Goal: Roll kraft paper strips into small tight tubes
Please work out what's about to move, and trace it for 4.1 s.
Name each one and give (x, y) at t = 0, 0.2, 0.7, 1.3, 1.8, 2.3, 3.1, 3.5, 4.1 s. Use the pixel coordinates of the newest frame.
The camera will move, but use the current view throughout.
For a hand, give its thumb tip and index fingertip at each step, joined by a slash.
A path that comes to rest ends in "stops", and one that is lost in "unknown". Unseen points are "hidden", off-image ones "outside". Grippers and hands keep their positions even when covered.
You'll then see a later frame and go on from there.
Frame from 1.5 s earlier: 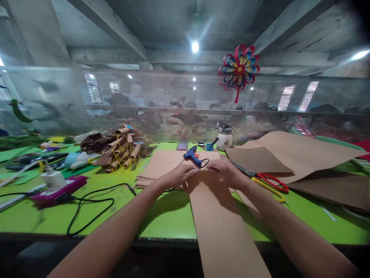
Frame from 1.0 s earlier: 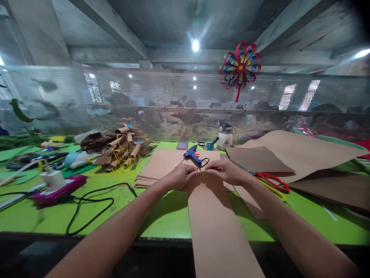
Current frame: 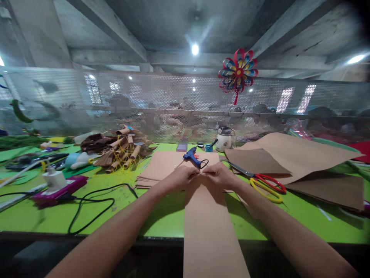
long kraft paper strip: (208, 228) (211, 229) (211, 231) (214, 233) (214, 235) (221, 233) (229, 235) (228, 232) (220, 237)
left hand: (198, 176)/(200, 179) (201, 177)/(198, 182) (197, 174)/(193, 180) (199, 175)/(195, 181) (199, 176)/(193, 183) (201, 176)/(196, 182) (197, 172)/(190, 179) stops
right hand: (203, 176)/(202, 179) (204, 176)/(204, 181) (206, 171)/(205, 179) (205, 172)/(206, 176) (207, 175)/(212, 181) (212, 172)/(215, 179) (214, 166)/(219, 174) (213, 166)/(222, 174) (215, 170)/(218, 175)

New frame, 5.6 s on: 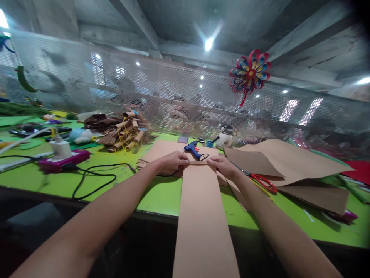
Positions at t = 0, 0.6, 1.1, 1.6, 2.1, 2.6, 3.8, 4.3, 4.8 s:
long kraft paper strip: (203, 220) (219, 216) (194, 214) (213, 222) (200, 222) (197, 222) (209, 221) stops
left hand: (193, 164)/(186, 169) (196, 164)/(197, 168) (201, 174)/(204, 175) (199, 158)/(199, 169) (199, 168)/(197, 172) (199, 167)/(198, 170) (199, 166)/(201, 169) (201, 169)/(197, 175) (200, 165)/(199, 168)
right hand: (207, 161)/(208, 168) (211, 169)/(204, 164) (209, 168)/(207, 166) (204, 171)/(204, 173) (205, 171)/(202, 168) (204, 170)/(200, 164) (205, 167)/(198, 165) (210, 169)/(201, 164) (207, 166)/(205, 167)

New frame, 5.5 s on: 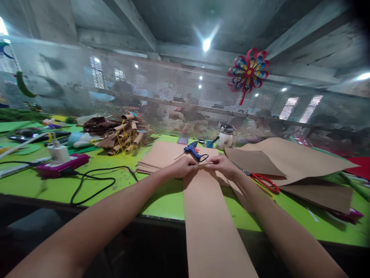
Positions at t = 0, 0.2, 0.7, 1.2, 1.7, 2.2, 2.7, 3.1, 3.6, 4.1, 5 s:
long kraft paper strip: (210, 222) (210, 222) (209, 222) (204, 221) (199, 221) (197, 222) (199, 221) (200, 220) (202, 219) (195, 218) (196, 218)
left hand: (200, 167)/(196, 173) (200, 166)/(197, 171) (200, 166)/(197, 170) (198, 167)/(197, 171) (197, 167)/(195, 172) (197, 168)/(192, 174) (193, 169)/(187, 173) (193, 167)/(186, 172) (195, 167)/(187, 173) (203, 168)/(193, 173) (200, 171)/(204, 173)
right hand: (207, 168)/(204, 166) (207, 167)/(205, 166) (208, 163)/(209, 170) (206, 166)/(203, 167) (206, 166)/(204, 171) (204, 167)/(201, 172) (205, 167)/(203, 172) (206, 165)/(210, 172) (205, 169)/(210, 175) (203, 169)/(207, 176) (212, 175)/(202, 165)

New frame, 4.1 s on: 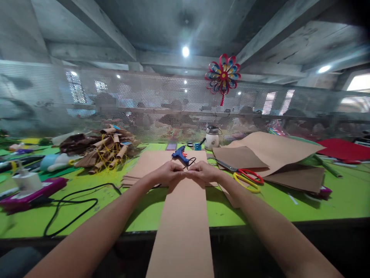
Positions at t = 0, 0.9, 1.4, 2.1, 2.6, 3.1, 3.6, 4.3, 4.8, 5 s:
long kraft paper strip: (184, 225) (184, 226) (175, 225) (184, 226) (187, 228) (204, 226) (204, 226) (200, 227) (209, 224) (212, 222)
left hand: (188, 174)/(179, 179) (184, 177)/(190, 178) unknown
right hand: (187, 174)/(194, 180) (195, 180)/(186, 171) (191, 169)/(191, 174) (192, 170)/(189, 167) (190, 174)/(186, 172) (188, 174)/(185, 173) (192, 176)/(186, 174) (190, 170)/(195, 176) (191, 170)/(193, 173) (190, 169)/(192, 171)

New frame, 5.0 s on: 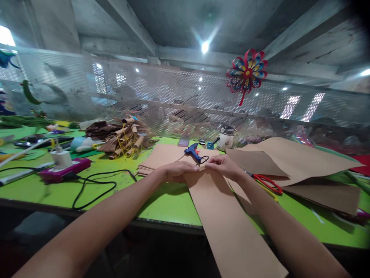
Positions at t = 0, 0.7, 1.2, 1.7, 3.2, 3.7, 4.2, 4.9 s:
long kraft paper strip: (226, 223) (233, 218) (227, 217) (219, 221) (214, 224) (206, 224) (219, 222) (218, 222)
left hand: (200, 170)/(202, 172) (205, 169)/(204, 173) (205, 167)/(198, 175) (204, 167)/(200, 175) (203, 171)/(197, 177) (197, 171)/(191, 176) stops
right hand: (206, 166)/(207, 169) (209, 158)/(205, 158) (210, 159)/(206, 158) (210, 164)/(208, 166) (205, 171)/(204, 174) (205, 168)/(208, 174) (213, 165)/(214, 169) (212, 163)/(212, 166)

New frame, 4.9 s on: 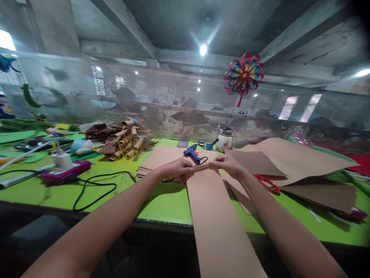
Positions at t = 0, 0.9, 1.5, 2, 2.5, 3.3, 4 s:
long kraft paper strip: (216, 222) (210, 220) (217, 217) (200, 220) (175, 207) (198, 221) (192, 223)
left hand: (197, 171)/(191, 177) (191, 169)/(190, 173) (196, 166)/(197, 169) (200, 174)/(203, 176) unknown
right hand: (210, 164)/(211, 167) (213, 160)/(216, 168) (216, 154)/(212, 160) (210, 175)/(203, 171) (207, 163)/(207, 164) (207, 169)/(203, 163) (200, 173)/(195, 169)

